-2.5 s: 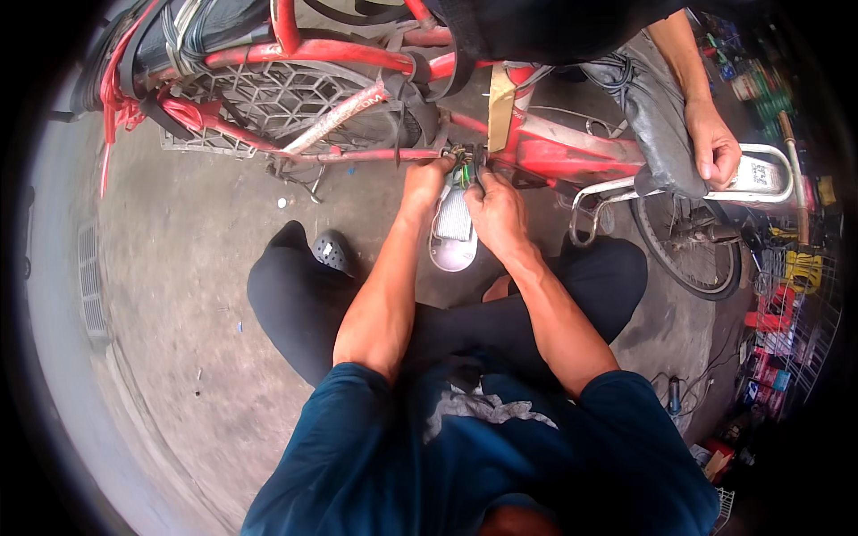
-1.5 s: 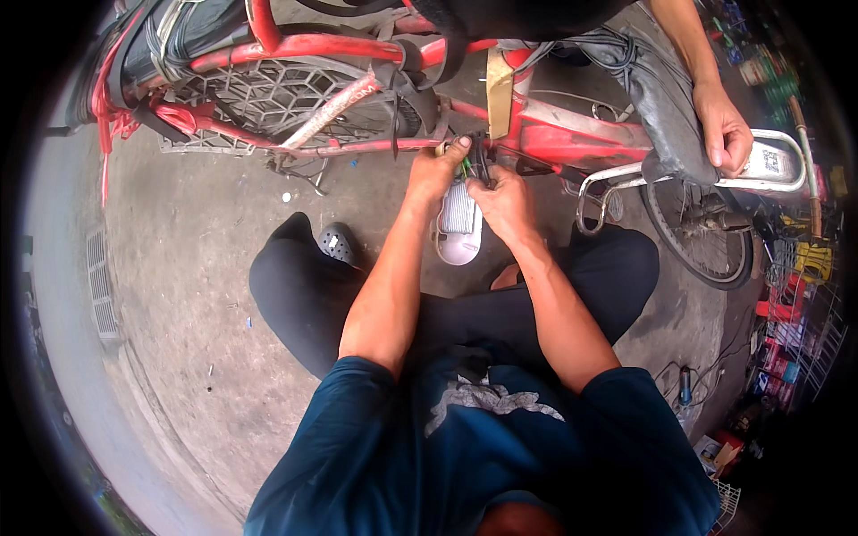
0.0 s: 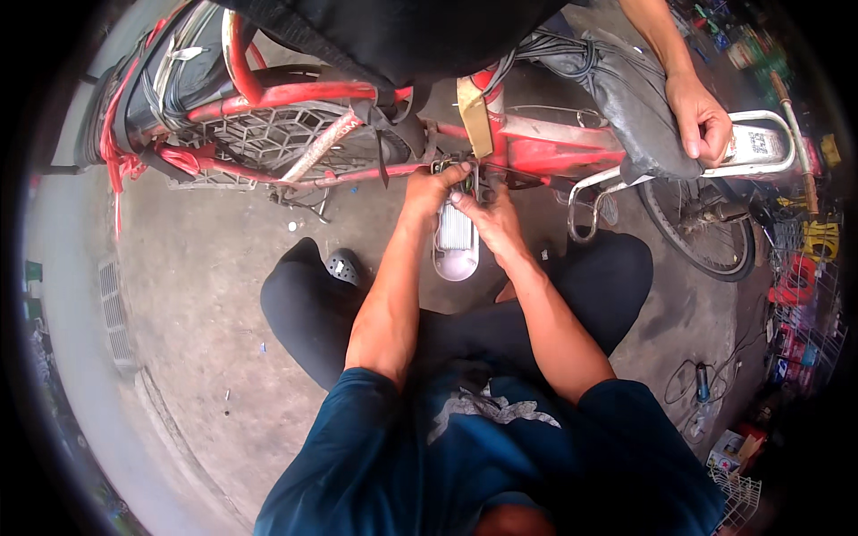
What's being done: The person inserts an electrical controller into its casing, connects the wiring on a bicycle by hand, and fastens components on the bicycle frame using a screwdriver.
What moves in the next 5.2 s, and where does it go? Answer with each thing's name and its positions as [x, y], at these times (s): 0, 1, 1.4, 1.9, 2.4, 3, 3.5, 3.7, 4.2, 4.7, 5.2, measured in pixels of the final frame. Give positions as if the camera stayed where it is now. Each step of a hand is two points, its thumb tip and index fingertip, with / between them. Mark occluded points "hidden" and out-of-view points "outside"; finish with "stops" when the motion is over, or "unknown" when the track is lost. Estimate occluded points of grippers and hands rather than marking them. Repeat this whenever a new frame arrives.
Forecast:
left hand: [466, 168]/[461, 164] [432, 181]/[443, 174] [432, 203]/[430, 177] [438, 207]/[432, 177] [441, 199]/[427, 177] [434, 196]/[421, 179] [435, 179]/[423, 152] [438, 175]/[439, 165] [468, 189]/[441, 179] [449, 177]/[445, 176] [451, 198]/[439, 172]
right hand: [457, 196]/[485, 172] [458, 194]/[449, 196] [460, 191]/[449, 195] [463, 188]/[454, 192] [462, 188]/[454, 193] [455, 189]/[454, 190] [449, 189]/[454, 190] [452, 195]/[461, 192] [451, 189]/[468, 188] [450, 202]/[464, 189] [446, 174]/[436, 177]

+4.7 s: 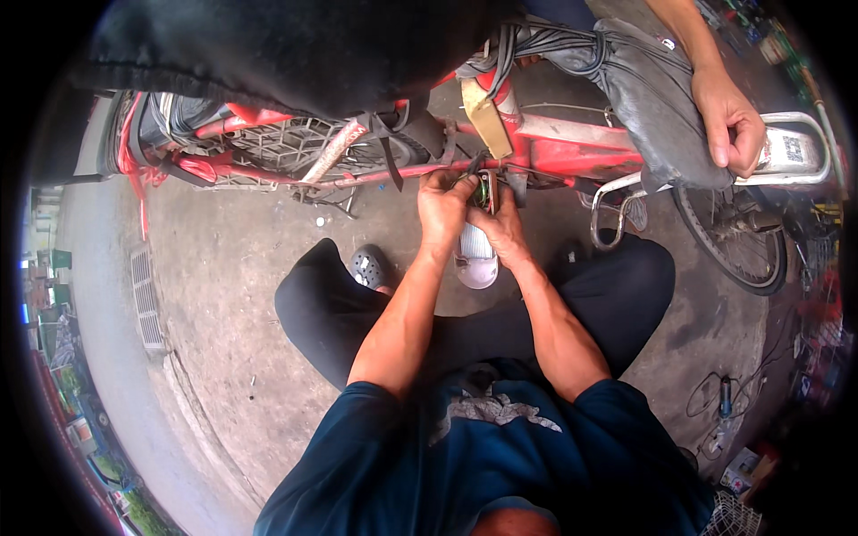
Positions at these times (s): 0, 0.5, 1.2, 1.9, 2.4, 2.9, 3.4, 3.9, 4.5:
oval beige casing with silver wired controller: [476, 233] [464, 237] [443, 198] [438, 167] [457, 219] [464, 230] stops
left hand: [469, 176]/[465, 175] [469, 198]/[458, 172] [392, 218]/[386, 197] [431, 191]/[384, 164] [444, 210]/[416, 185] [466, 200]/[448, 182] [462, 195]/[454, 189] [466, 198]/[452, 187] [455, 187]/[453, 187]
right hand: [470, 202]/[486, 188] [465, 174]/[456, 175] [480, 143]/[456, 139] [485, 139]/[451, 128] [482, 166]/[463, 163] [477, 176]/[468, 173] [471, 178]/[464, 176] [456, 163]/[458, 170] [460, 170]/[458, 169]

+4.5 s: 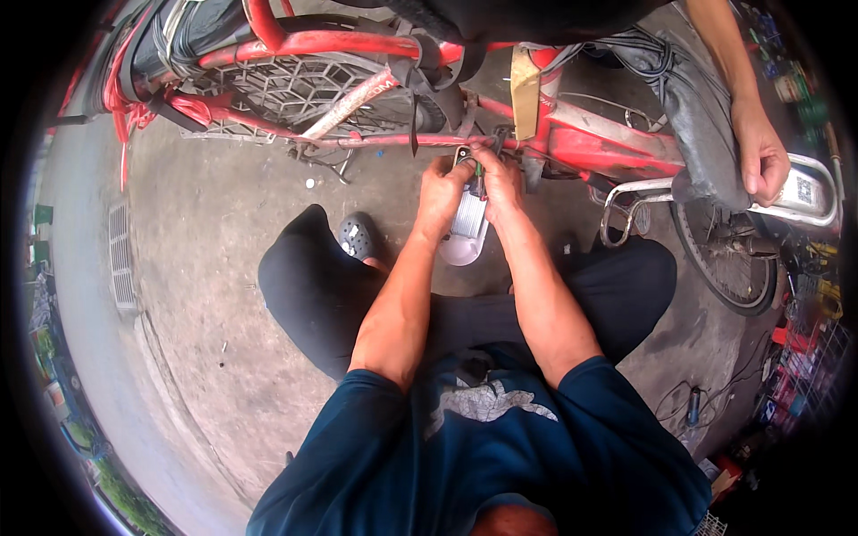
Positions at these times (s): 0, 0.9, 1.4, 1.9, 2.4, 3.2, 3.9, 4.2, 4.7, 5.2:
left hand: [468, 163]/[465, 163] [463, 183]/[460, 167] [451, 187]/[450, 171] [450, 179]/[446, 169] [455, 182]/[447, 171] [458, 183]/[452, 172] [465, 164]/[466, 155] [473, 164]/[468, 154] stops
right hand: [476, 146]/[473, 145] [472, 142]/[470, 148] [473, 142]/[471, 148] [473, 142]/[472, 151] [473, 147]/[473, 153] [471, 152]/[472, 156] [473, 150]/[473, 153] [475, 149]/[473, 152] [509, 150]/[486, 152] [499, 156]/[495, 153]

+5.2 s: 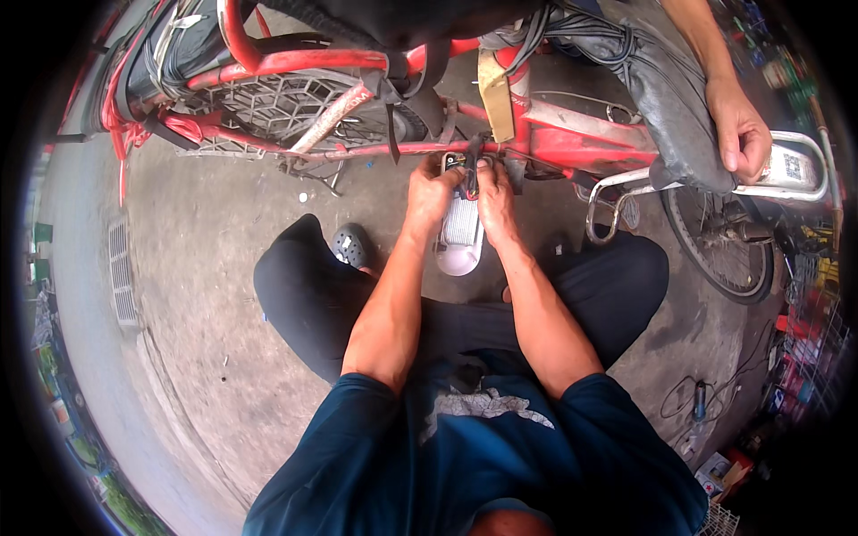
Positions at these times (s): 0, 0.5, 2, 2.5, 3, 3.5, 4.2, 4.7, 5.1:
oval beige casing with silver wired controller: [460, 217] [459, 217] [471, 213] [465, 216] [456, 219] [467, 229] [448, 216] [441, 217] [451, 209]
left hand: [461, 170]/[456, 158] [455, 169]/[454, 157] [468, 167]/[465, 154] [480, 159]/[461, 142] [466, 167]/[458, 151] [464, 83]/[478, 92] [469, 80]/[477, 91] [464, 82]/[472, 93] [437, 129]/[441, 132]
right hand: [483, 159]/[480, 157] [467, 167]/[489, 152] [489, 166]/[503, 152] [483, 165]/[480, 158] [481, 167]/[466, 167] [474, 167]/[468, 168] [459, 170]/[454, 172] [453, 171]/[449, 170] [457, 170]/[452, 159]

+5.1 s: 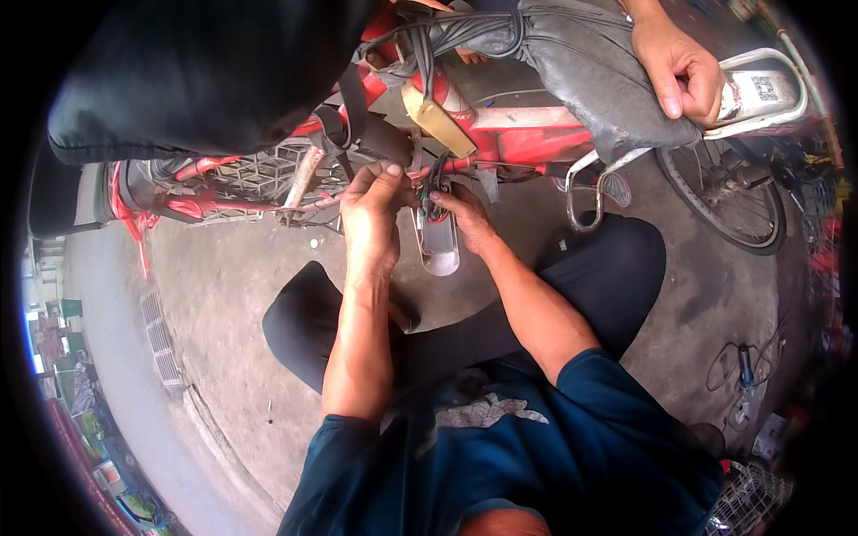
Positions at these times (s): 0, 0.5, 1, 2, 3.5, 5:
red and grey power screwdriver with long bit: hidden hidden hidden [533, 237] [555, 106] [582, 82]
left hand: [391, 166]/[397, 167] [373, 189]/[381, 189] [416, 175]/[422, 175] [434, 180]/[439, 179] [402, 127]/[404, 115] [419, 106]/[435, 107]
right hand: [435, 195]/[432, 184] [444, 194]/[445, 184] [520, 172]/[521, 160] [477, 220]/[482, 210] [611, 98]/[583, 96] [616, 89]/[606, 77]

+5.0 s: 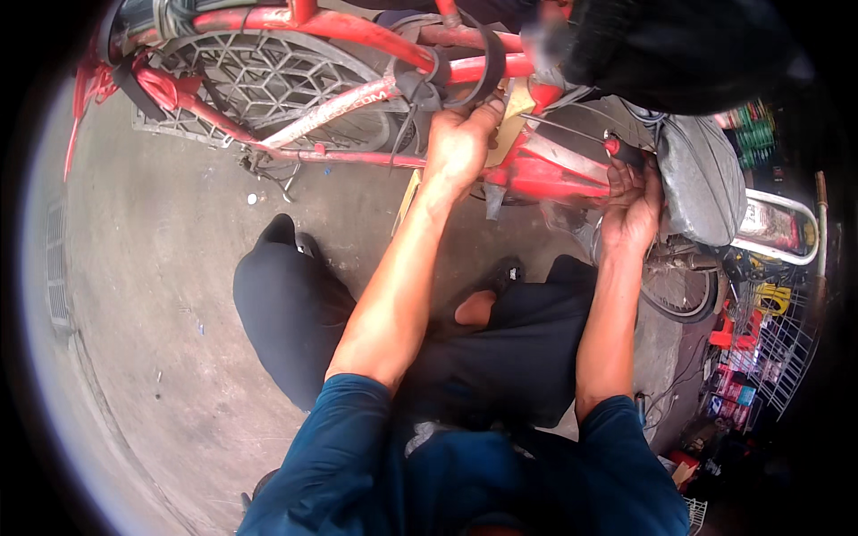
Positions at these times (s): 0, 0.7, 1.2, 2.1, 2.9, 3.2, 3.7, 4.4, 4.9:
red and grey power screwdriver with long bit: [622, 150] [587, 141] [568, 135] [575, 143] [577, 139] [581, 132] [583, 136] [583, 136] [559, 129]
left hand: [499, 101]/[508, 110] [473, 95]/[478, 100] [461, 99]/[469, 105] [484, 123]/[486, 116] [496, 123]/[493, 109] [498, 117]/[494, 104] [495, 127]/[493, 114] [482, 126]/[480, 110] [456, 99]/[464, 104]
right hand: [649, 169]/[642, 155] [639, 166]/[639, 157] [618, 163]/[624, 156] [632, 166]/[621, 151] [618, 155]/[609, 144] [641, 161]/[630, 142] [647, 166]/[635, 143] [637, 159]/[636, 151] [617, 152]/[621, 151]

